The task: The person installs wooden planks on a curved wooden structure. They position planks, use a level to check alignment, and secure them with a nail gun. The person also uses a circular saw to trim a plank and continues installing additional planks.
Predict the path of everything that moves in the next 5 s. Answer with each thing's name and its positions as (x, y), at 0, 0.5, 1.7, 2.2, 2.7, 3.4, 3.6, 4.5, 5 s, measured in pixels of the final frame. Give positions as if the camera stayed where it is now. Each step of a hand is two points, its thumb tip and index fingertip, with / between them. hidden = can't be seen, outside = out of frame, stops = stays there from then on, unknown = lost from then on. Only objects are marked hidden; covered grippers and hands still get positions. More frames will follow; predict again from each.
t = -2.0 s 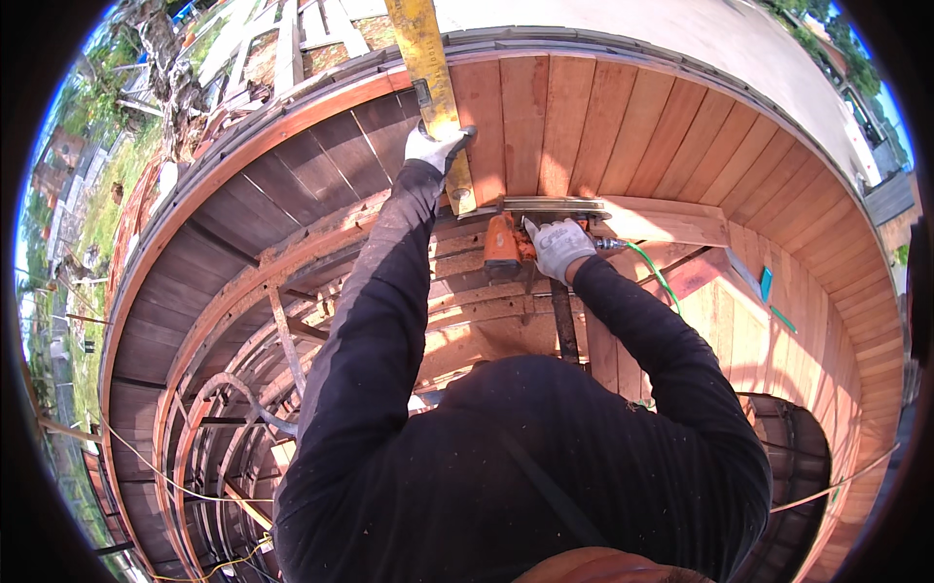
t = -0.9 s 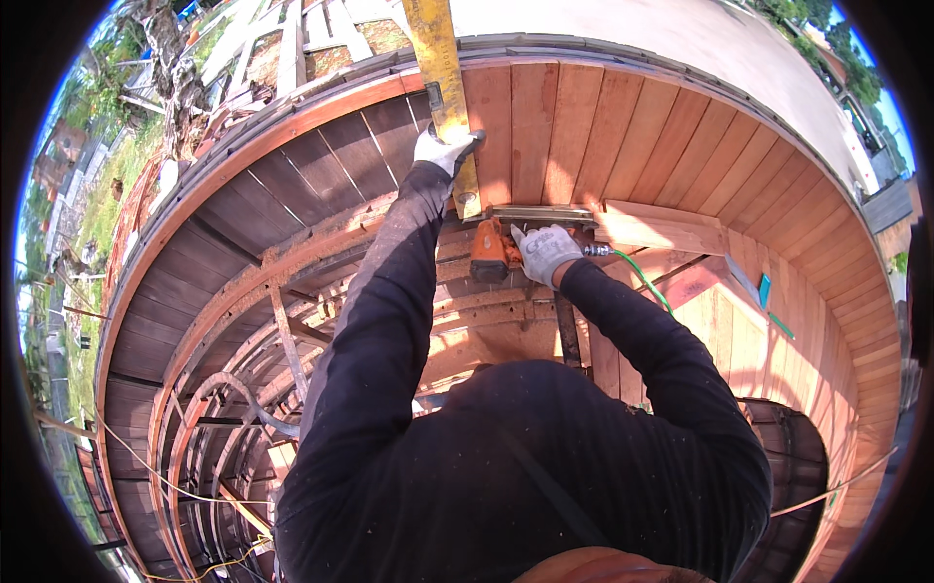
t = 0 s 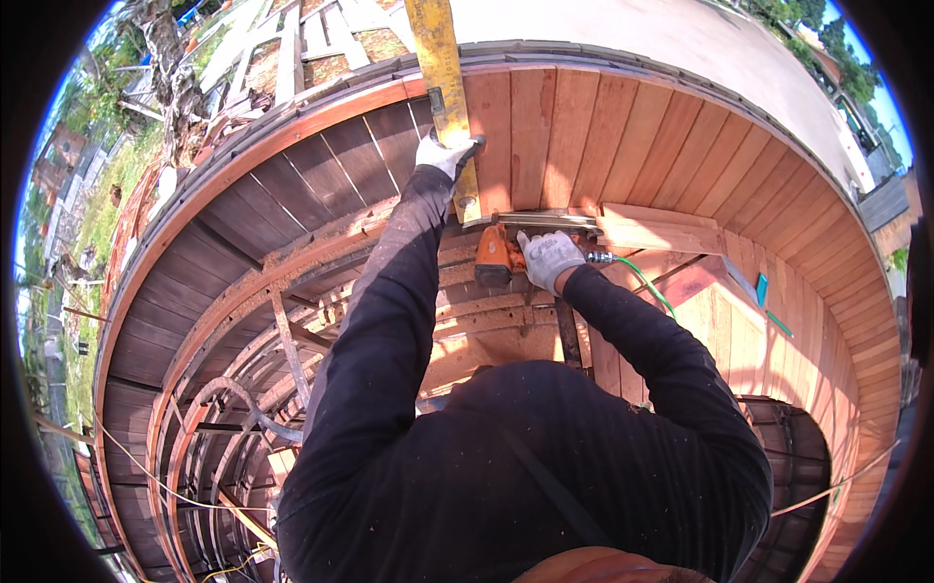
yellow spirit level: (450, 105) (434, 107) (703, 287) stops
orange nail gun: (521, 252) (634, 287) (705, 344) stops
short reddish wooden plank: (661, 235) (661, 235) (661, 235) (661, 235) (654, 238) (618, 188) (505, 247) (441, 258) (421, 152)
left hand: (479, 138)/(463, 130) (468, 140)/(453, 130) (615, 348)/(617, 295) (548, 360)/(536, 336) (506, 371)/(487, 356) (477, 348)/(479, 327) (490, 304)/(493, 268) (449, 293)/(446, 273) (426, 152)/(424, 143)
right hand: (532, 261)/(525, 240) (627, 299)/(639, 260) (633, 323)/(636, 294) (718, 282)/(733, 280) (666, 252)/(666, 215) (613, 218)/(642, 157) (512, 233)/(536, 184) (506, 250)/(498, 238) (559, 343)/(564, 320)

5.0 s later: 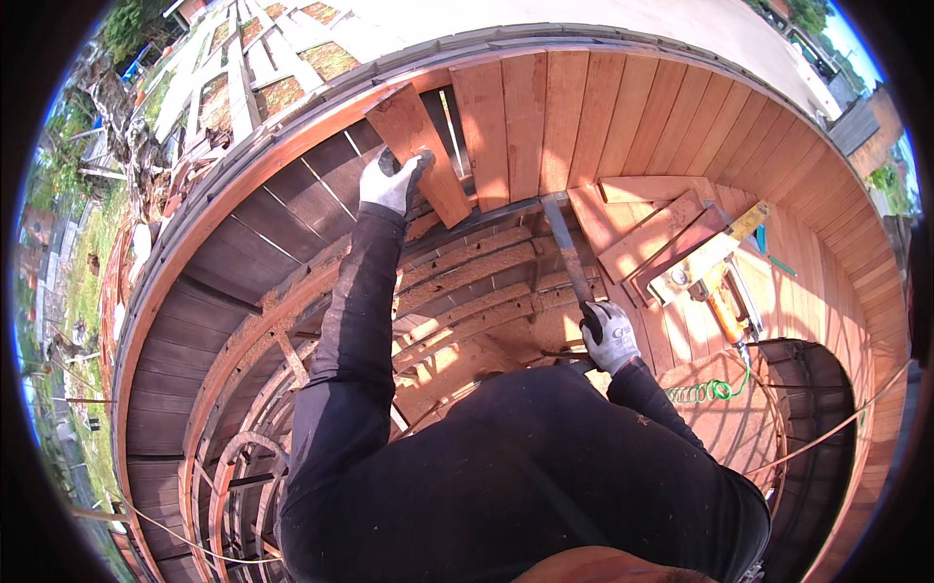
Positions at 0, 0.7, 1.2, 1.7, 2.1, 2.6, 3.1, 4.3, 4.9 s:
yellow spirit level: (714, 251) (714, 251) (714, 251) (714, 251) (714, 251) (714, 251) (723, 248) (726, 224) (439, 161)
short reddish wooden plank: (420, 156) (443, 144) (443, 144) (442, 143) (446, 144) (474, 149) stops
left hand: (421, 156)/(415, 146) (464, 187)/(461, 174) (466, 195)/(457, 184) (464, 195)/(462, 184) (460, 195)/(458, 185) (424, 232)/(413, 218) (497, 358)/(495, 345) (511, 356)/(505, 343) (470, 214)/(451, 186)
right hand: (583, 326)/(585, 303) (582, 334)/(583, 315) (582, 333)/(583, 313) (582, 334)/(583, 313) (581, 335)/(583, 315) (613, 312)/(624, 286) (666, 246)/(675, 230) (752, 213)/(752, 208) (530, 148)/(521, 110)

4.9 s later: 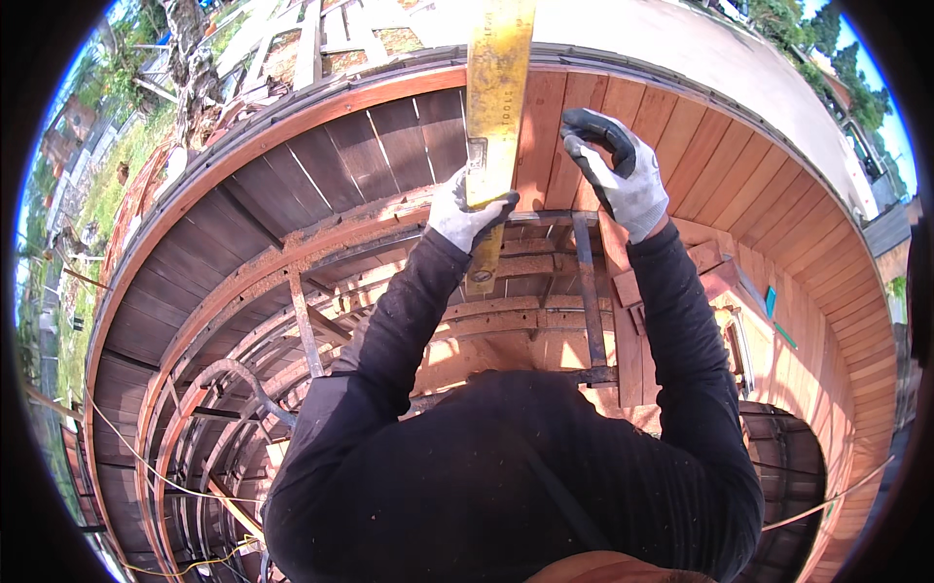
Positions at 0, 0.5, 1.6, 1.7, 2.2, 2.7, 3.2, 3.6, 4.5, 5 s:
yellow spirit level: (492, 146) (454, 107) (440, 96) (447, 99) (425, 131) (341, 239) (384, 240) (464, 240) (683, 267) (678, 273)
short reddish wooden plank: (537, 131) (500, 138) (494, 141) (496, 138) (480, 160) (450, 284) (484, 309) (540, 346) (639, 344) (721, 331)
left hand: (508, 200)/(496, 173) (480, 132)/(464, 119) (471, 142)/(462, 136) (480, 142)/(470, 135) (465, 174)/(456, 157) (424, 286)/(411, 255) (447, 303)/(440, 268) (517, 336)/(509, 308) (653, 357)/(620, 308) (522, 356)/(501, 341)
right hand: (575, 150)/(575, 116) (528, 95)/(523, 59) (506, 90)/(504, 61) (521, 88)/(514, 63) (490, 140)/(489, 109) (445, 251)/(444, 215) (497, 296)/(502, 257) (567, 309)/(564, 283) (676, 308)/(662, 242) (704, 311)/(698, 269)

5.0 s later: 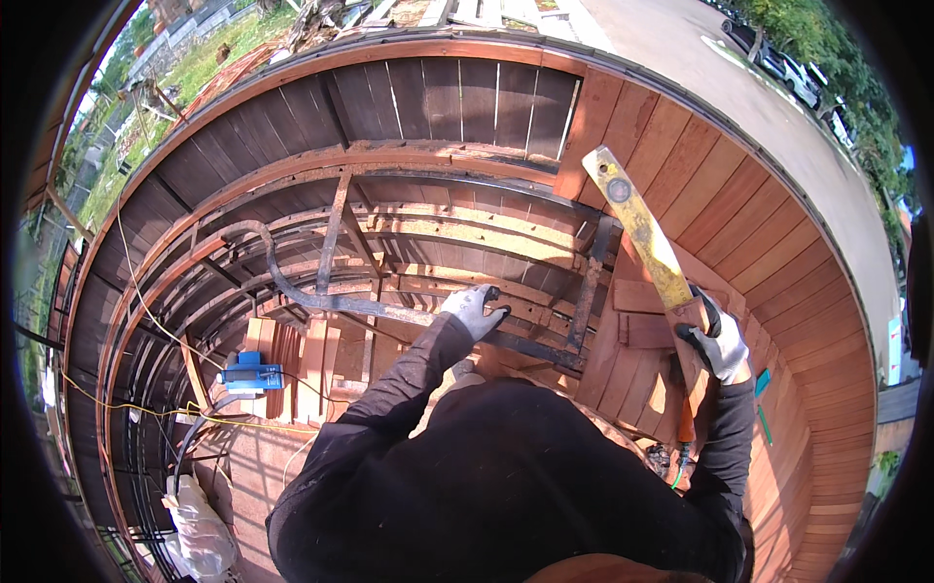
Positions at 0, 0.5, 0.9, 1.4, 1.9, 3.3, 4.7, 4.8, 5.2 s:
yellow spirit level: (665, 271) (635, 291) (639, 282) (639, 282) (645, 308) (607, 63) stops
short reddish wooden plank: (696, 357) (667, 361) (663, 376) (649, 358) (488, 269) (382, 292) stops
left hand: (505, 311)/(493, 293) (461, 304)/(447, 299) (460, 304)/(445, 295) (496, 311)/(493, 290) (469, 257)/(477, 248) (378, 278)/(374, 275) stops
right hand: (685, 331)/(693, 290) (661, 338)/(669, 312) (667, 330)/(671, 321) (661, 309)/(661, 302) (637, 336)/(666, 299) (606, 68)/(604, 45) (648, 81)/(652, 62) stops

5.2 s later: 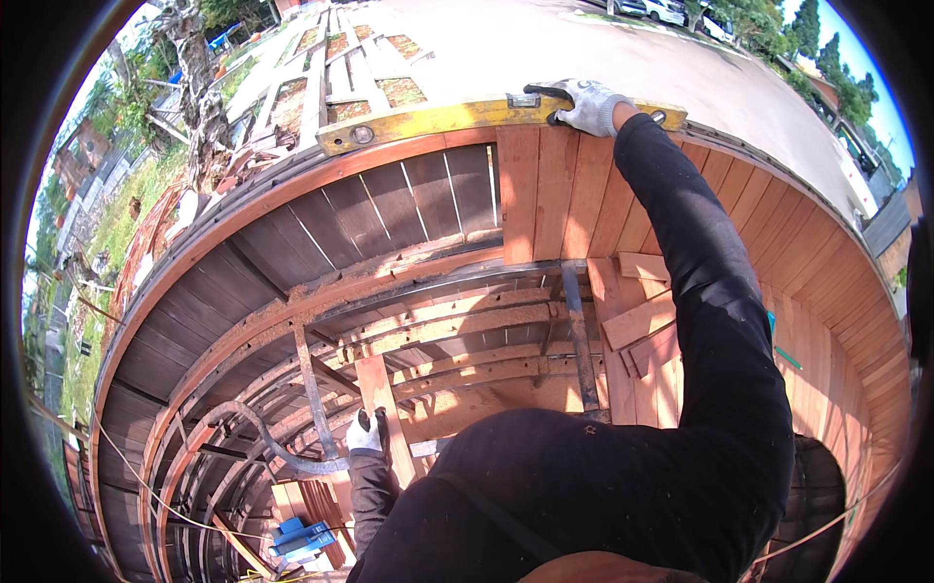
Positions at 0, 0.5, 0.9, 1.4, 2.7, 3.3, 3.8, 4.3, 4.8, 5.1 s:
yellow spirit level: (515, 111) (514, 109) (365, 123) (311, 157) (288, 174) (293, 163) (290, 170) (534, 109) (686, 129) (675, 127)
right hand: (558, 115)/(557, 89) (553, 110)/(550, 83) (390, 118)/(403, 99) (330, 155)/(329, 130) (307, 160)/(304, 149) (314, 163)/(309, 136) (310, 165)/(299, 145) (575, 113)/(566, 83) (719, 135)/(720, 115) (712, 134)/(712, 114)

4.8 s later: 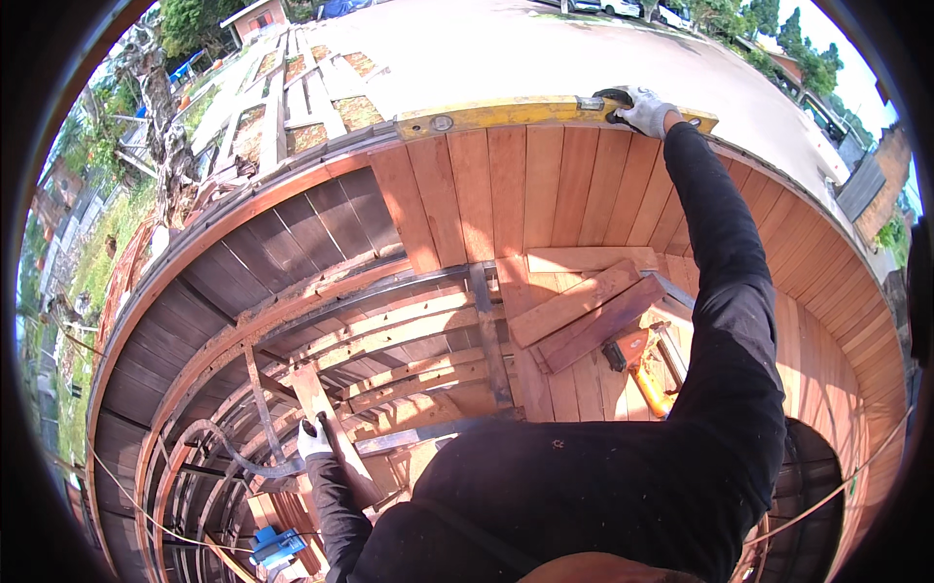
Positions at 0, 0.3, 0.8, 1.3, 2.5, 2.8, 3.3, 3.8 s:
right hand: (615, 109)/(617, 89) (610, 111)/(611, 90) (615, 111)/(616, 92) (599, 122)/(606, 98) (600, 121)/(594, 94) stops

